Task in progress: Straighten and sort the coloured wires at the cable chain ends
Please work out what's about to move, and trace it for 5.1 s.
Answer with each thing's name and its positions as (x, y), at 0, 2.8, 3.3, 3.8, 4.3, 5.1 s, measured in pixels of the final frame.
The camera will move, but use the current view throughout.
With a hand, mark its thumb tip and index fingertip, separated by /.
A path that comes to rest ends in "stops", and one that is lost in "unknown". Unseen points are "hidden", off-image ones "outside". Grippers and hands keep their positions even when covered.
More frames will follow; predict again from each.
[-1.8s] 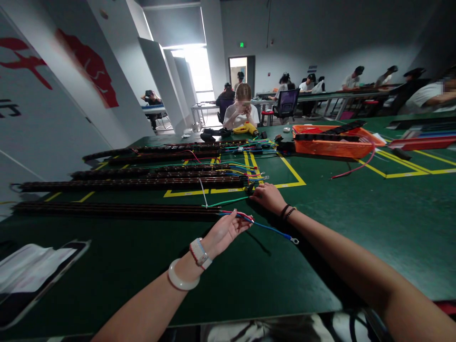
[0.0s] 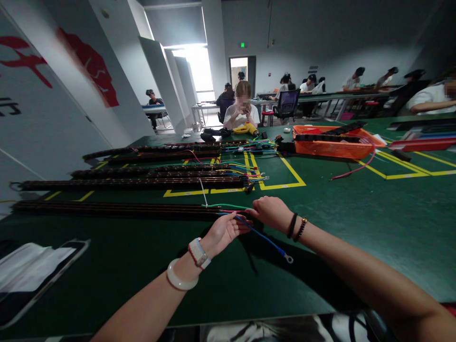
left hand: (237, 213)/(246, 217) (246, 218)/(255, 228) (246, 217)/(255, 229) (246, 218)/(254, 230) (246, 220)/(255, 230) (250, 220)/(256, 232)

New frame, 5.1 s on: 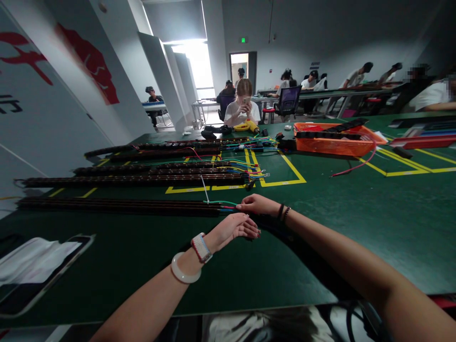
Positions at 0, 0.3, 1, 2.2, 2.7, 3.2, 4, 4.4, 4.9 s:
red wire: (232, 207) (232, 207) (229, 207) (228, 207) (235, 208) (237, 208) (229, 210) (241, 214) (241, 212)
blue wire with ring terminal: (253, 216) (253, 216) (226, 210) (225, 210) (243, 212) (240, 212) (268, 218) (250, 215) (247, 215)
left hand: (251, 216)/(256, 227) (250, 216)/(256, 227) (239, 206)/(250, 212) (237, 206)/(243, 210) (237, 206)/(247, 210) (237, 205)/(249, 210) unknown
right hand: (237, 208)/(246, 214) (237, 209)/(247, 215) (239, 211)/(247, 213) (243, 211)/(246, 212) (241, 207)/(246, 212) (238, 211)/(248, 217) (242, 222)/(241, 220) (251, 228)/(258, 224) (251, 225)/(257, 225)

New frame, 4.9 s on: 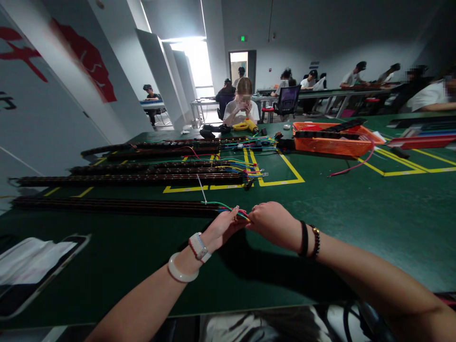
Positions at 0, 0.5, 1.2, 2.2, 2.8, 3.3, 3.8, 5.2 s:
blue wire with ring terminal: (244, 215) (258, 219) (257, 221) (255, 220) (254, 224) (253, 221) (254, 221) (258, 217)
right hand: (249, 225)/(254, 224) (252, 188)/(259, 195) (251, 194)/(259, 199) (248, 206)/(254, 206) (248, 206)/(255, 208) (248, 208)/(255, 210) (248, 214)/(265, 216) (255, 191)/(258, 195)

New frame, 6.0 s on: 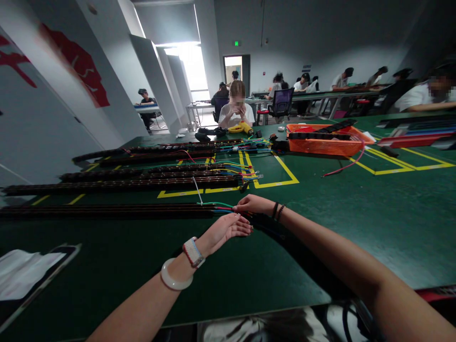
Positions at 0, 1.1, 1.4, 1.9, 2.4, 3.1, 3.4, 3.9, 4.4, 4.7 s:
red wire: (230, 209) (222, 209) (221, 210) (221, 210) (235, 212) stops
blue wire with ring terminal: (252, 219) (265, 207) (261, 211) (261, 215) (250, 215) (244, 216) (253, 223) (251, 226) stops
left hand: (241, 215)/(249, 223) (233, 207)/(237, 209) (234, 208)/(236, 210) (236, 209)/(237, 210) (237, 208)/(241, 210) (232, 203)/(239, 211) (236, 207)/(242, 210) (236, 209)/(241, 213) stops
right hand: (233, 209)/(241, 216) (236, 211)/(237, 212) (236, 215)/(234, 214) (238, 228)/(233, 216) (248, 236)/(253, 229) (246, 208)/(253, 211) (250, 191)/(255, 193) (248, 200)/(253, 199) (247, 198)/(252, 197) (246, 203)/(251, 198)

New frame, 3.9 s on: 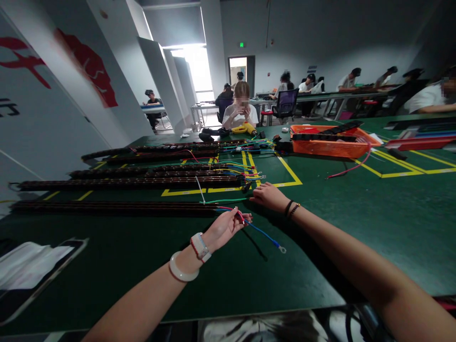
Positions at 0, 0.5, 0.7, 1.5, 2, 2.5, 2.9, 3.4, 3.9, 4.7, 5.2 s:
red wire: (234, 211) (234, 209) (235, 210) (233, 207) (231, 204) (233, 204) (236, 205) (236, 205) (236, 205) (236, 205) (227, 204)
blue wire with ring terminal: (253, 226) (252, 226) (253, 226) (253, 225) (249, 225) (249, 222) (250, 221) (251, 214) (249, 216) (253, 220) (253, 220)
left hand: (239, 209)/(243, 213) (238, 209)/(242, 213) (238, 209)/(242, 214) (237, 209)/(244, 212) (237, 209)/(243, 213) (238, 209)/(244, 212) (238, 209)/(244, 213) (241, 211)/(249, 219) (243, 213)/(251, 224) stops
right hand: (250, 200)/(256, 199) (249, 198)/(255, 197) (248, 204)/(253, 198) (244, 210)/(251, 210) (245, 203)/(252, 205) (246, 209)/(254, 210) (247, 230)/(259, 225) (259, 217)/(253, 216) (260, 219)/(256, 223) (251, 194)/(251, 195) (232, 211)/(241, 211)

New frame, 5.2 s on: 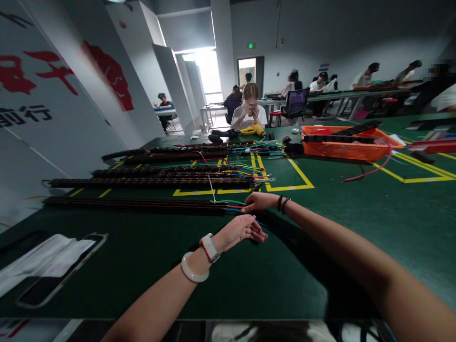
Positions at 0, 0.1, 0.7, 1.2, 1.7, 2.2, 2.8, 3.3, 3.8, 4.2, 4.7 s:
red wire: (237, 206) (238, 207) (233, 207) (232, 209) (244, 213) (246, 211) (245, 209) (245, 210) (245, 210) (245, 209) (241, 207)
blue wire with ring terminal: (262, 221) (262, 221) (241, 213) (270, 217) (255, 215) (254, 215) (265, 221) (265, 223) stops
left hand: (257, 216)/(260, 229) (256, 216)/(260, 229) (243, 209)/(248, 211) (247, 211)/(249, 212) (248, 211)/(252, 213) (248, 208)/(252, 212) (245, 207)/(251, 210) (248, 209)/(253, 213) stops
right hand: (242, 213)/(250, 213) (243, 214)/(253, 213) (247, 211)/(250, 213) (249, 225)/(244, 215) (254, 231)/(255, 221) (256, 226)/(259, 225) (261, 199)/(268, 205) (260, 195)/(266, 199) (263, 202)/(269, 202) (255, 207)/(265, 208) (255, 210)/(263, 214)

